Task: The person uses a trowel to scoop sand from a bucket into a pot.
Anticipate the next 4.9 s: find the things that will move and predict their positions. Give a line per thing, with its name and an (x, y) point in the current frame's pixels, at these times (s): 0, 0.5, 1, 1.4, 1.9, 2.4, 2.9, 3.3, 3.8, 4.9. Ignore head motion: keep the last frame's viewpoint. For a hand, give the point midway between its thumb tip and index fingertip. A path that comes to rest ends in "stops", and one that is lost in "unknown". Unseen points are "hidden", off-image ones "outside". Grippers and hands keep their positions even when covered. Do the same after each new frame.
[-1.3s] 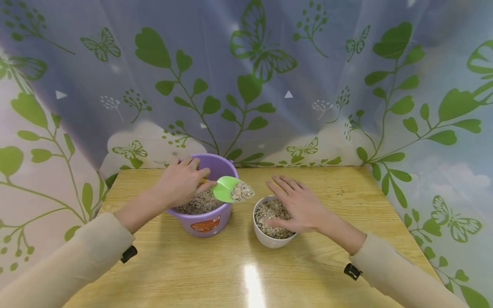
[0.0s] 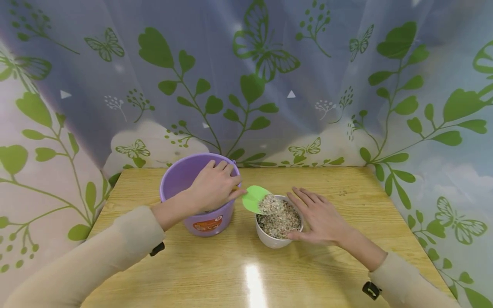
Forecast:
green toy trowel: (253, 198) (258, 200) (257, 202) (256, 202) (255, 202) (254, 203) (252, 204) (249, 205) (246, 202) (239, 190)
left hand: (241, 187) (246, 188) (247, 189) (248, 188) (246, 188) (245, 189) (242, 191) (238, 192) (234, 186) (223, 178)

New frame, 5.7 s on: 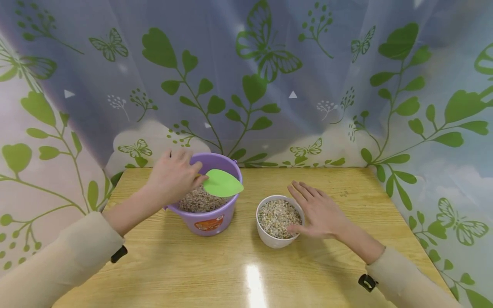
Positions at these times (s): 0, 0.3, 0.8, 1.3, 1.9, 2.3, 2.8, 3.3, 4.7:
green toy trowel: (218, 182) (210, 179) (201, 178) (199, 179) (198, 176) (200, 177) (203, 177) (204, 179) (213, 190)
left hand: (205, 172) (196, 169) (187, 167) (188, 168) (192, 166) (195, 165) (197, 167) (200, 169) (207, 179)
right hand: (285, 203) (278, 196) (262, 186) (245, 182) (235, 181) (235, 181) unknown

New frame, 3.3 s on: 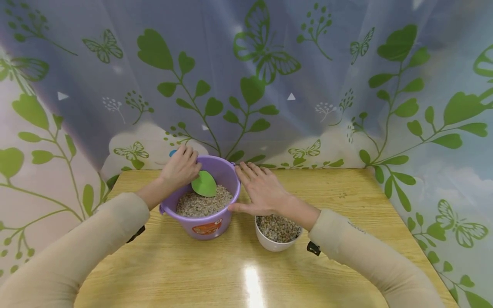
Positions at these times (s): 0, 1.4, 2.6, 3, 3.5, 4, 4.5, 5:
green toy trowel: (202, 182) (211, 193) (205, 188) (204, 187) (202, 187) (201, 185) (207, 183) (219, 187)
left hand: (198, 172) (205, 181) (197, 178) (193, 178) (190, 178) (188, 177) (194, 176) (208, 177)

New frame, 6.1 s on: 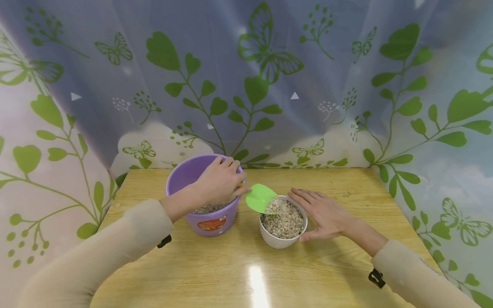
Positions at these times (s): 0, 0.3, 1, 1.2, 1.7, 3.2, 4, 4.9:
green toy trowel: (257, 197) (266, 201) (278, 201) (280, 202) (277, 202) (254, 189) (225, 182) (206, 182)
left hand: (247, 184) (255, 187) (268, 187) (271, 187) (270, 187) (242, 174) (212, 171) (194, 170)
right hand: (291, 213) (292, 212) (292, 212) (292, 211) (292, 212) (292, 212) (288, 207) (255, 191)

